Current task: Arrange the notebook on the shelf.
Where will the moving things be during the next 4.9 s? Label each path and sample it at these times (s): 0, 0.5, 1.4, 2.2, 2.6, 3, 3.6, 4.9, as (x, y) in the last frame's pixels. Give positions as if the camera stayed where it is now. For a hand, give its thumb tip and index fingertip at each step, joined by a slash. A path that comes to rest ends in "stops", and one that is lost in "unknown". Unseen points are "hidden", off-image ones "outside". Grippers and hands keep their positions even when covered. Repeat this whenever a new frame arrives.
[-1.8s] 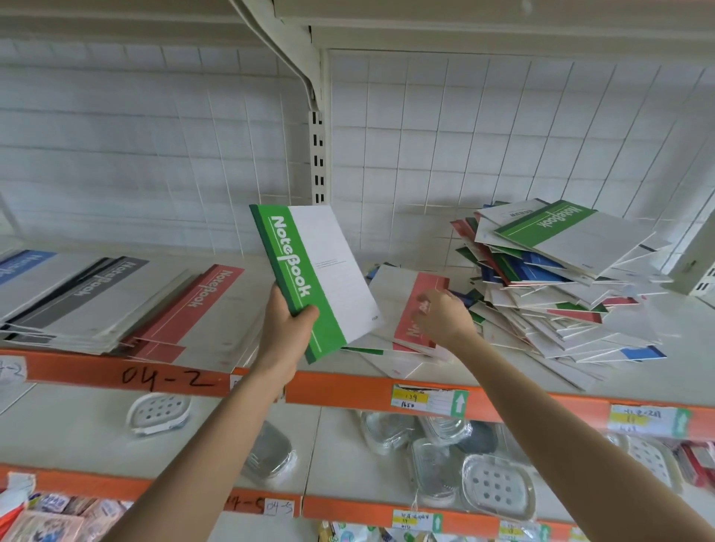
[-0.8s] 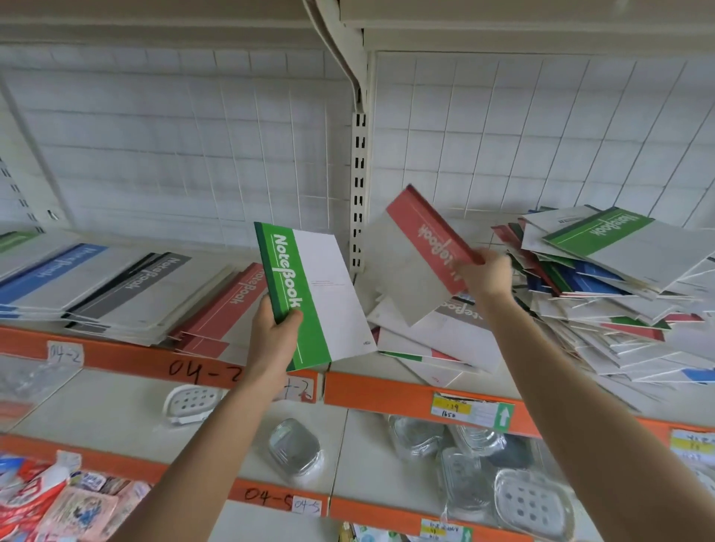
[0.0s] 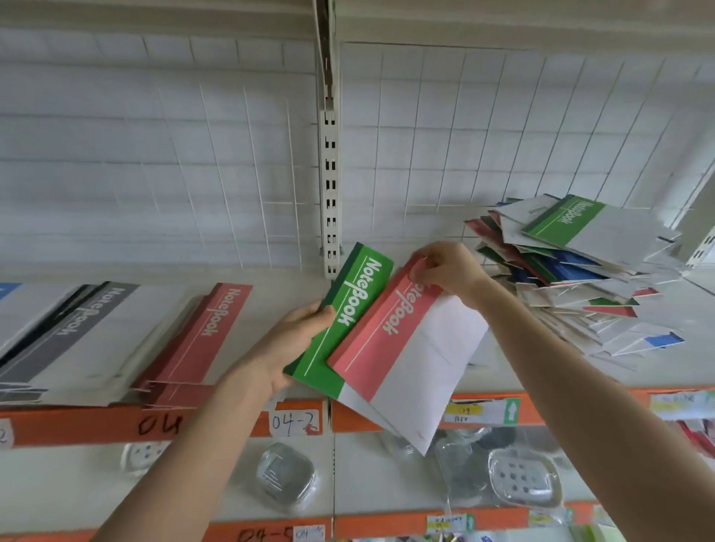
green and white notebook: (346, 313) (311, 309) (269, 341) (309, 316) (345, 327) (279, 316) hidden hidden
red and white notebook: (411, 349) (360, 337) (337, 328) (351, 355) (354, 347) (286, 325) (297, 322) hidden
gray and white notebook: (457, 331) (454, 328) (451, 335) (454, 370) (422, 387) (366, 335) (367, 346) (361, 403)
blue and white notebook: hidden (429, 288) (429, 288) (429, 288) (429, 288) (444, 307) (428, 251) (371, 338)
left hand: (338, 313)/(351, 309) (336, 337)/(334, 315) (311, 348)/(302, 327) (323, 333)/(325, 339) (367, 363)/(367, 339) (302, 342)/(309, 340) (314, 346)/(314, 338) (329, 335)/(326, 322)
right hand: (415, 277)/(410, 260) (425, 308)/(433, 294) (436, 344)/(462, 312) (438, 303)/(425, 306) (370, 313)/(354, 294) (423, 334)/(424, 313) (458, 271)/(452, 270) (401, 321)/(399, 303)

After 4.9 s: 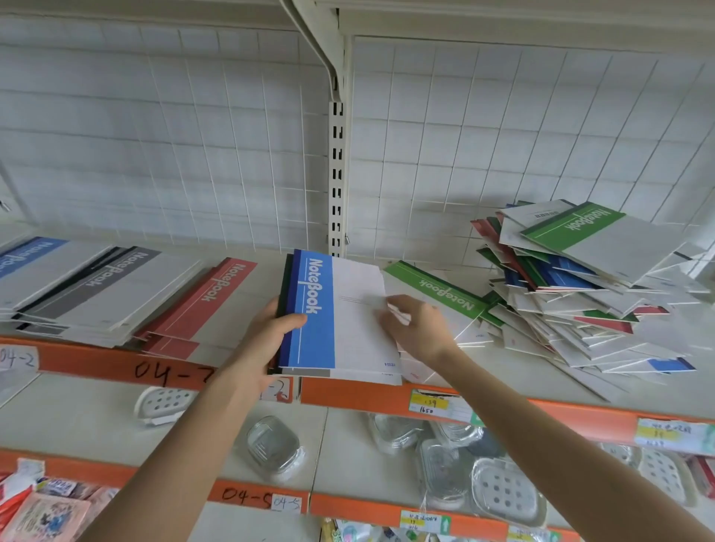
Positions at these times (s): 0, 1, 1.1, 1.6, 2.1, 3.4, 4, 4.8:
blue and white notebook: (341, 316) (331, 318) (333, 322) (285, 295) (225, 301) (272, 318) (213, 312) (124, 302)
green and white notebook: (436, 302) (388, 248) (390, 286) (331, 325) (294, 311) (331, 332) (301, 357) (182, 324)
red and white notebook: (428, 342) (428, 342) (428, 342) (428, 342) (404, 316) (410, 269) (368, 316) (274, 308)
left hand: (307, 311)/(308, 299) (294, 310)/(298, 323) (289, 307)/(297, 323) (293, 324)/(302, 322) (257, 316)/(259, 316) (285, 317)/(293, 327) (305, 324)/(308, 338) (219, 316)/(223, 314)
right hand: (382, 308)/(386, 293) (436, 274)/(425, 274) (427, 287)/(413, 288) (401, 307)/(391, 279) (378, 346)/(382, 316) (442, 264)/(435, 263) (439, 297)/(438, 266) (319, 290)/(308, 282)

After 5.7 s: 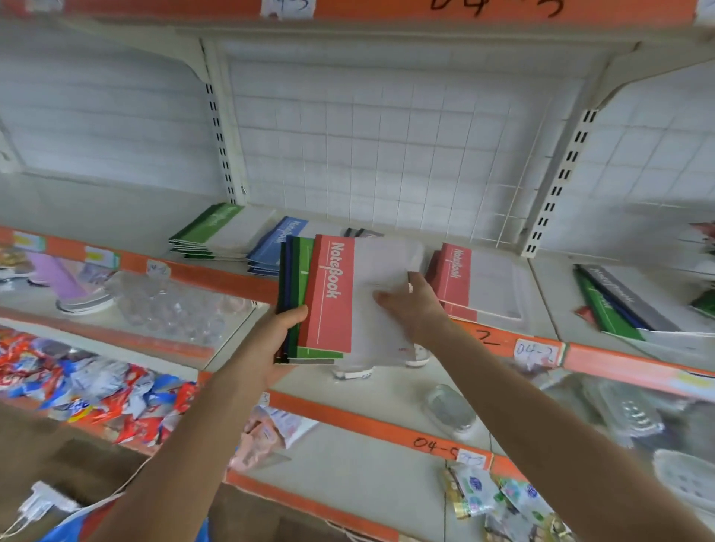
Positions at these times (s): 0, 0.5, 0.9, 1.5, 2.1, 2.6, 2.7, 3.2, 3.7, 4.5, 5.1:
green and white notebook: hidden hidden hidden hidden hidden hidden hidden (185, 192) (196, 195) (197, 194) (277, 210)
red and white notebook: hidden hidden hidden hidden hidden hidden hidden hidden (231, 210) (229, 207) (329, 247)
gray and white notebook: hidden hidden hidden hidden (100, 229) (78, 221) (85, 219) (131, 217) (140, 219) (163, 193) (336, 234)
blue and white notebook: (290, 277) (347, 233) (349, 214) (260, 192) (135, 206) (130, 197) (153, 200) (221, 210) (241, 215) (273, 230) (273, 230)
green and white notebook: (305, 285) (385, 265) (390, 247) (330, 230) (265, 234) (235, 233) stops
red and white notebook: (363, 298) (468, 269) (484, 283) stops
left hand: (312, 306)/(314, 297) (368, 264)/(368, 258) (366, 245)/(366, 234) (284, 219)/(282, 208) (126, 224)/(127, 214) (124, 216)/(124, 203) (140, 218)/(138, 203) (207, 221)/(203, 208) (218, 218)/(212, 211) (215, 224)/(215, 206) (290, 245)/(294, 227)
right hand: (376, 294)/(389, 281) (489, 279)/(492, 279) (503, 276)/(508, 264) (334, 225)/(348, 225) (257, 227)/(269, 223) (218, 201)/(223, 216) (201, 207)/(202, 223) (251, 233)/(255, 232) (281, 245)/(279, 242) (297, 231)/(296, 248) (392, 266)/(407, 265)

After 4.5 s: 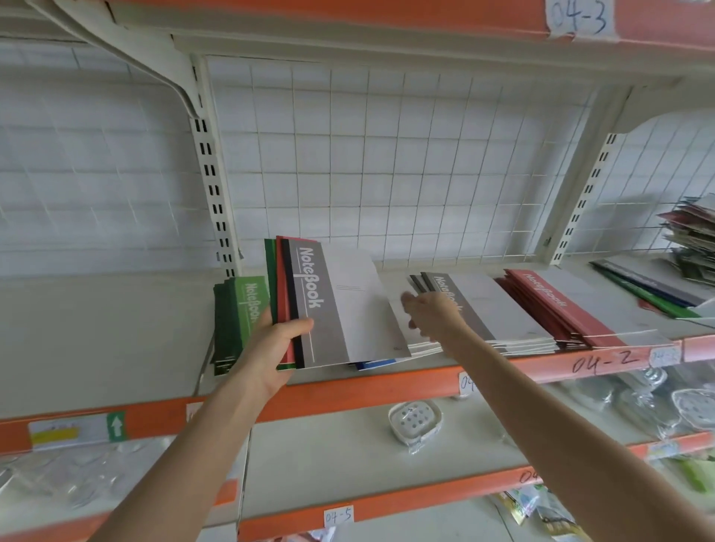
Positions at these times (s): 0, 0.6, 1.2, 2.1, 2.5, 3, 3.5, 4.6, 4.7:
green and white notebook: (271, 282) (384, 278) (398, 272) (548, 289) (476, 283) (300, 310) (290, 317) hidden hidden
red and white notebook: (281, 285) (431, 302) (445, 288) (586, 308) (578, 305) stops
gray and white notebook: (346, 305) (492, 301) (484, 311) stops
left hand: (316, 319)/(303, 293) (423, 320)/(410, 294) (441, 307)/(423, 283) (546, 302)/(537, 282) (473, 300)/(463, 280) (292, 328)/(276, 308) (329, 342)/(315, 316) (632, 329)/(588, 314) (664, 333)/(619, 322)
right hand: (405, 298)/(406, 318) (520, 310)/(525, 304) (496, 285)/(502, 307) (629, 309)/(630, 308) (518, 283)/(514, 276) (368, 301)/(368, 293) (337, 305)/(342, 301) (686, 325)/(681, 313) outside

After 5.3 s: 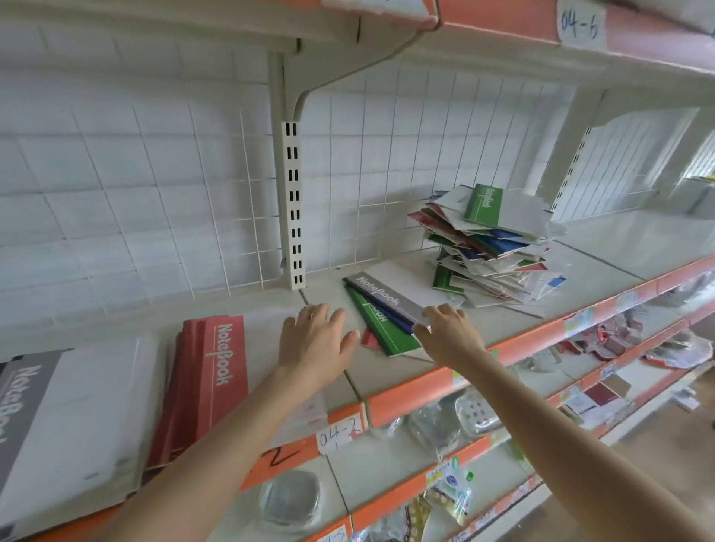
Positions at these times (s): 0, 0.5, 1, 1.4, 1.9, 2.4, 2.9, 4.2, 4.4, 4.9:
gray and white notebook: (402, 291) (403, 291) (338, 307) (330, 323) (330, 323) (333, 363) (262, 376) (248, 398) (242, 398) (259, 394)
blue and white notebook: (385, 311) (385, 311) (385, 311) (403, 295) (378, 274) (346, 319) (294, 323) (257, 369) (254, 371) (274, 376)
green and white notebook: (385, 330) (385, 330) (385, 330) (385, 330) (385, 330) (385, 330) (397, 311) (294, 337) (290, 341) (310, 349)
red and white notebook: (372, 340) (372, 340) (372, 340) (372, 340) (372, 340) (372, 340) (372, 340) (408, 317) (409, 316) (351, 320)
left hand: (354, 324)/(342, 308) (367, 295)/(355, 284) (364, 288)/(388, 305) (337, 320)/(346, 308) (325, 309)/(334, 310) (338, 314)/(333, 308) (274, 314)/(273, 310) (256, 332)/(256, 327) (251, 333)/(252, 328) (276, 335)/(278, 337)
right hand: (416, 323)/(424, 318) (400, 311)/(401, 309) (397, 312)/(380, 304) (389, 317)/(391, 303) (401, 290)/(396, 287) (373, 310)/(364, 312) (369, 327)/(382, 318) (371, 349)/(377, 329) (373, 337)/(380, 331) (379, 321)/(367, 313)

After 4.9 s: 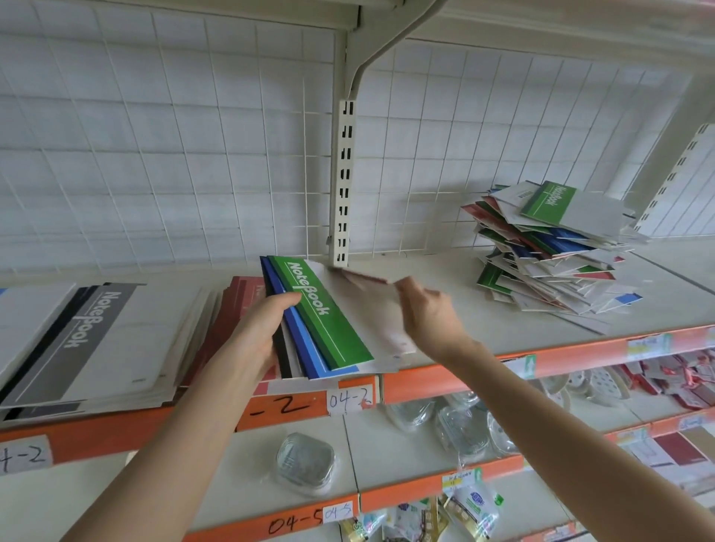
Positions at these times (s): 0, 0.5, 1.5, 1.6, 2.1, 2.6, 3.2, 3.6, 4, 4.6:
gray and white notebook: (286, 352) (288, 366) (151, 453) (112, 452) hidden hidden outside outside outside outside
blue and white notebook: (299, 335) (299, 343) (212, 527) (181, 537) outside outside outside outside outside outside
green and white notebook: (333, 313) (305, 327) outside outside outside outside outside outside outside hidden
red and white notebook: (380, 296) (339, 303) (303, 355) (310, 340) (294, 325) stops
left hand: (304, 294)/(307, 298) (317, 313)/(307, 305) (230, 453)/(232, 435) (206, 457)/(209, 437) (4, 448)/(16, 427) outside outside outside outside outside
right hand: (405, 299)/(395, 289) (342, 352)/(334, 338) (353, 371)/(351, 354) (358, 361)/(355, 345) (328, 348)/(339, 321) (74, 402)/(121, 379) outside outside outside outside

